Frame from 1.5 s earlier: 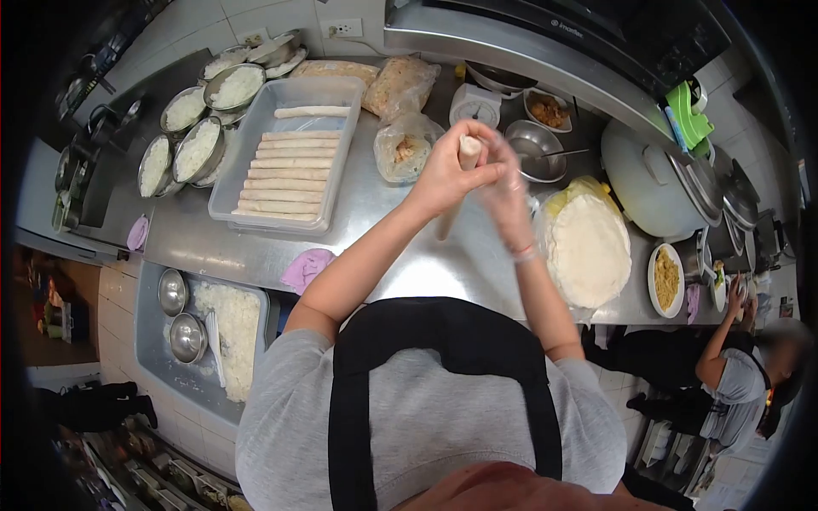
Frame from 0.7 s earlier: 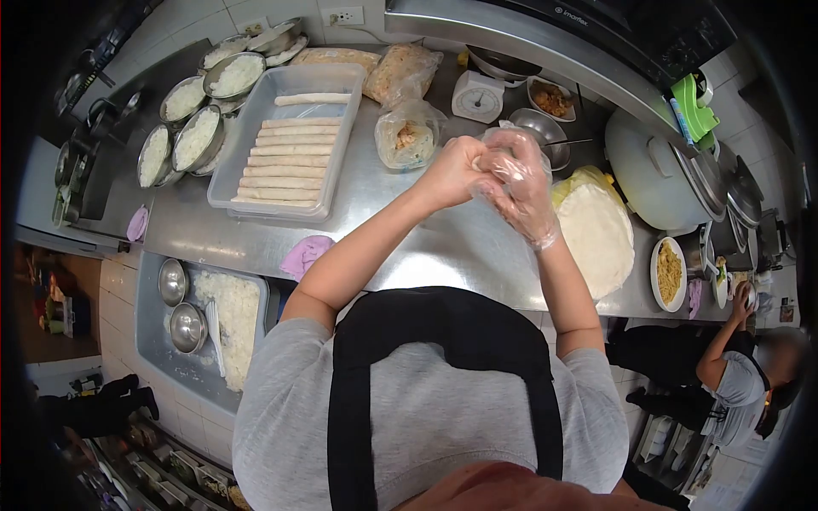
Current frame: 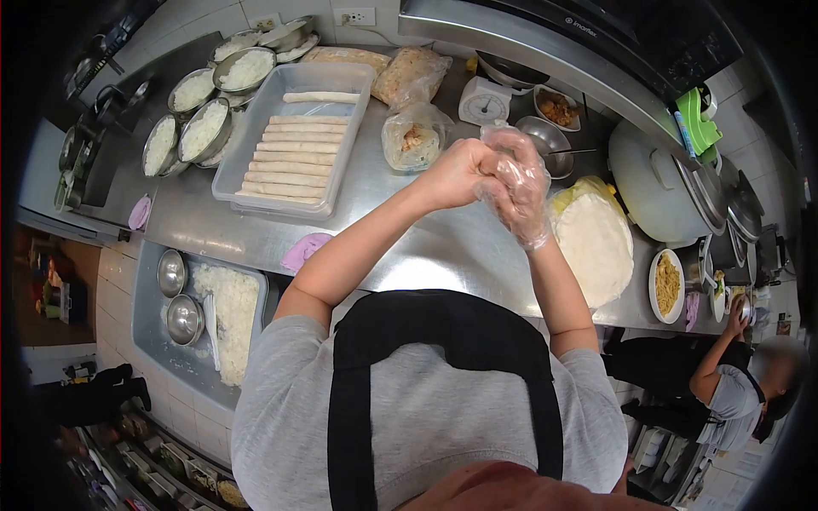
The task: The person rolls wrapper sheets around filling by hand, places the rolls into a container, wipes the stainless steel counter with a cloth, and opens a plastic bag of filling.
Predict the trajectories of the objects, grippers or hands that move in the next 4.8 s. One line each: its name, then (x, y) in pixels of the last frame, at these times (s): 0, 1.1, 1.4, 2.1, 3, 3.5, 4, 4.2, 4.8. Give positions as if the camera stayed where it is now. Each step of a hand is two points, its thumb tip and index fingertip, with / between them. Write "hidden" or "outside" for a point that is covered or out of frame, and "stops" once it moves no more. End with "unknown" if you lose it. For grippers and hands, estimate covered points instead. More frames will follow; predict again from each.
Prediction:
rolled spring roll: (486, 169) (439, 160) (410, 172) (304, 102) (314, 110) stops
thin round wrapper sheet: hidden hidden hidden hidden hidden (592, 246) (598, 247) (623, 243) (708, 268)
purple cloth: (305, 250) (305, 250) (305, 250) (305, 250) (334, 259) (316, 256) stops
left hand: (502, 186)/(508, 185) (468, 173)/(473, 168) (438, 175)/(446, 168) (201, 217)/(208, 198) (300, 237)/(310, 212) (456, 261)/(470, 246) (557, 271)/(571, 256) (557, 269)/(568, 256) (562, 269)/(561, 252)
right hand: (480, 180)/(479, 157) (438, 175)/(444, 152) (401, 185)/(408, 153) (311, 108)/(309, 98) (365, 108)/(373, 115) (564, 272)/(582, 253) (583, 266)/(584, 258) (625, 265)/(625, 260) (734, 273)/(732, 258)

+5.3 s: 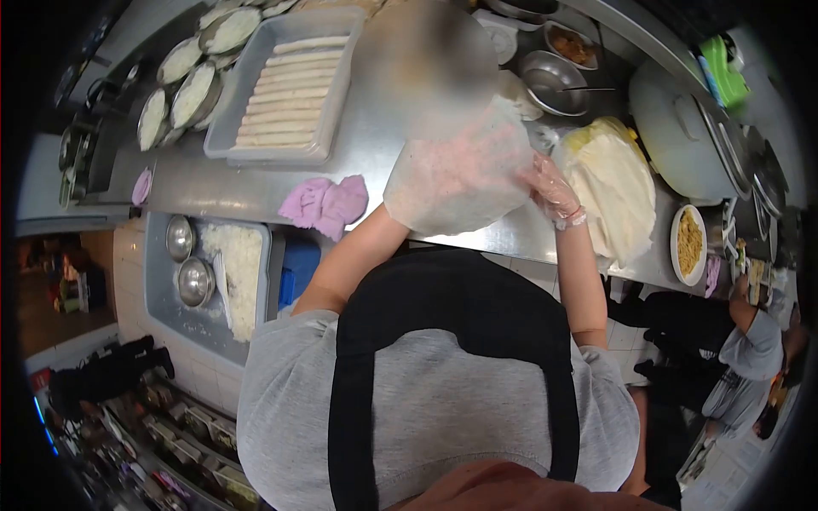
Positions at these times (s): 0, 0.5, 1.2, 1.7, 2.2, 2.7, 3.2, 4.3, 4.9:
thin round wrapper sheet: (458, 169) (470, 162) (494, 144) (464, 162) (451, 162) (455, 158) (464, 168) (455, 165) (455, 165)
left hand: (449, 110)/(495, 110) (423, 154)/(427, 136) (451, 104)/(453, 97) (407, 168)/(411, 146) (393, 157)/(400, 135) (408, 149)/(413, 142) (413, 158)/(408, 157) (395, 126)/(384, 110) (394, 49)/(392, 44)
right hand: (518, 164)/(510, 149) (515, 160)/(514, 151) (605, 97)/(597, 85) (521, 173)/(524, 161) (497, 173)/(507, 161) (501, 177)/(503, 174) (516, 120)/(521, 117) (433, 87)/(425, 75) (426, 64)/(422, 66)

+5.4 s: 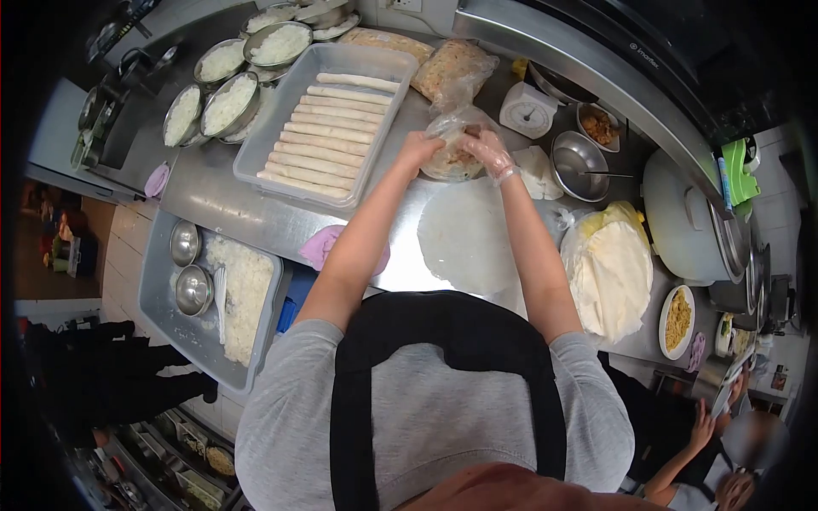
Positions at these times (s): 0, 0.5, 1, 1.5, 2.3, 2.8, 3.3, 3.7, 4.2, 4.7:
purple cloth: (335, 249) (335, 249) (335, 249) (335, 249) (335, 249) (335, 249) (349, 249) (359, 252) (348, 244) (349, 247)
open clear plastic bag of filling: (454, 144) (440, 136) (454, 136) (448, 137) (453, 125) (452, 136) stops
portion of orange filling: hidden (464, 143) (459, 136) (474, 130) (522, 96) hidden hidden hidden hidden (478, 249)
left hand: (447, 143)/(443, 146) (406, 133)/(433, 125) (446, 135)/(457, 131) (425, 137)/(455, 128) (438, 120)/(453, 117) (405, 217)/(407, 188) (370, 251)/(371, 228) (380, 244)/(376, 226) (381, 244)/(378, 221) (433, 263)/(437, 247)
right hand: (458, 129)/(466, 123) (468, 132)/(468, 117) (457, 141)/(456, 122) (469, 136)/(470, 110) (549, 94)/(533, 76) (587, 52)/(577, 42) (632, 73)/(623, 61) (605, 59)/(596, 50) (624, 63)/(613, 52) (484, 226)/(489, 210)

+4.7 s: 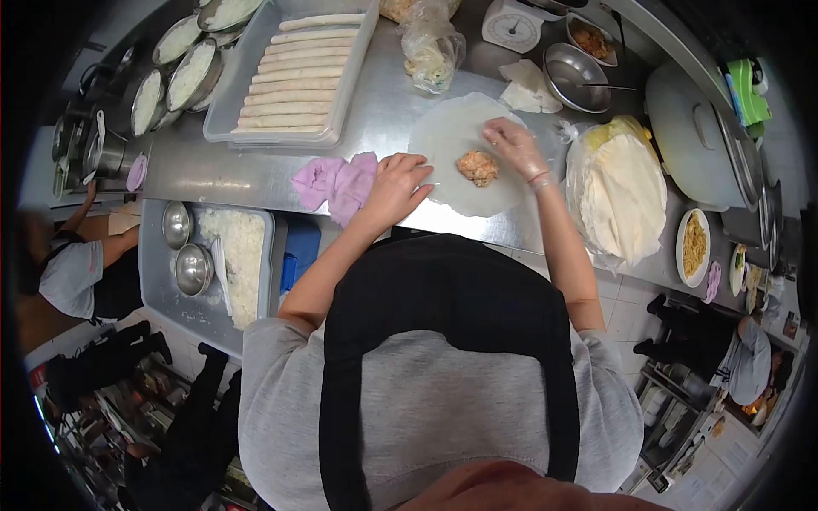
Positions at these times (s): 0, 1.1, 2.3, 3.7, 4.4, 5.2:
portion of orange filling: (477, 167) (470, 160) (454, 154) (436, 149) stops
left hand: (429, 187)/(430, 169) (441, 219)/(456, 200) (431, 210)/(436, 188) (420, 200)/(421, 175) (416, 200)/(418, 175) (420, 169)/(416, 132)
right hand: (479, 141)/(483, 125) (467, 163)/(472, 133) (457, 173)/(462, 149) (439, 153)/(443, 135) (429, 159)/(430, 137) (432, 158)/(433, 131)

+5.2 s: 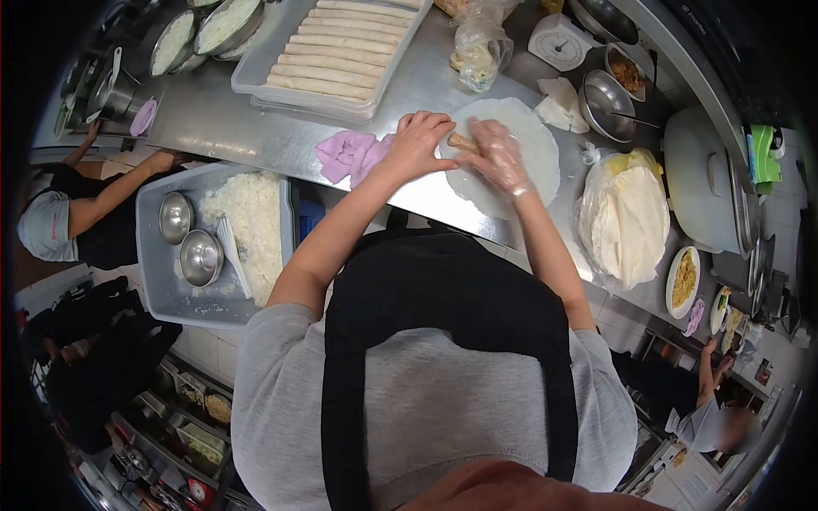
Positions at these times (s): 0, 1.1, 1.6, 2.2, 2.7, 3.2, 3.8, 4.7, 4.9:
portion of orange filling: (469, 146) (480, 152) (484, 155) (485, 154) (487, 156) stops
right hand: (463, 156)/(469, 129) (496, 160)/(500, 141) (497, 172)/(503, 152) (499, 168)/(501, 152) (498, 170)/(503, 154) (511, 171)/(515, 156) (511, 174)/(510, 155) (510, 176)/(511, 161) (521, 179)/(520, 161)

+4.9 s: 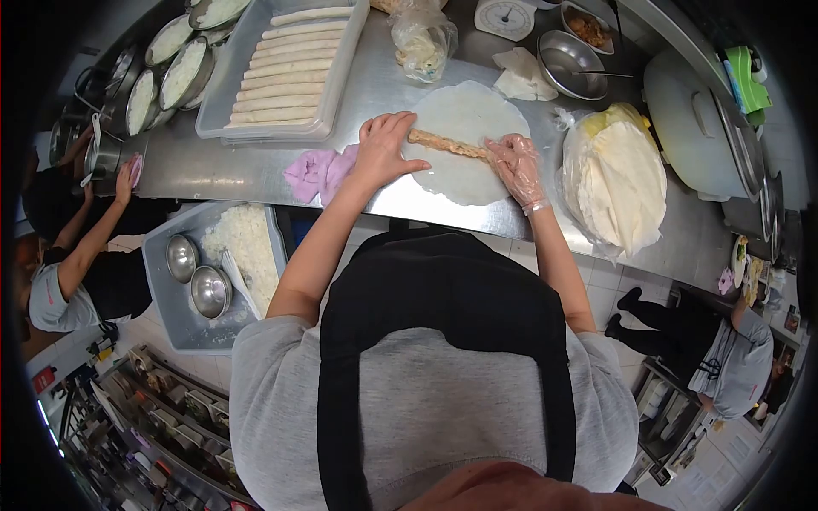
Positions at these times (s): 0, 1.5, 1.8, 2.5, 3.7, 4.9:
right hand: (491, 161)/(487, 142) (496, 166)/(500, 142) (505, 168)/(506, 144) (505, 171)/(508, 146) (442, 152)/(443, 136) (404, 150)/(406, 133)

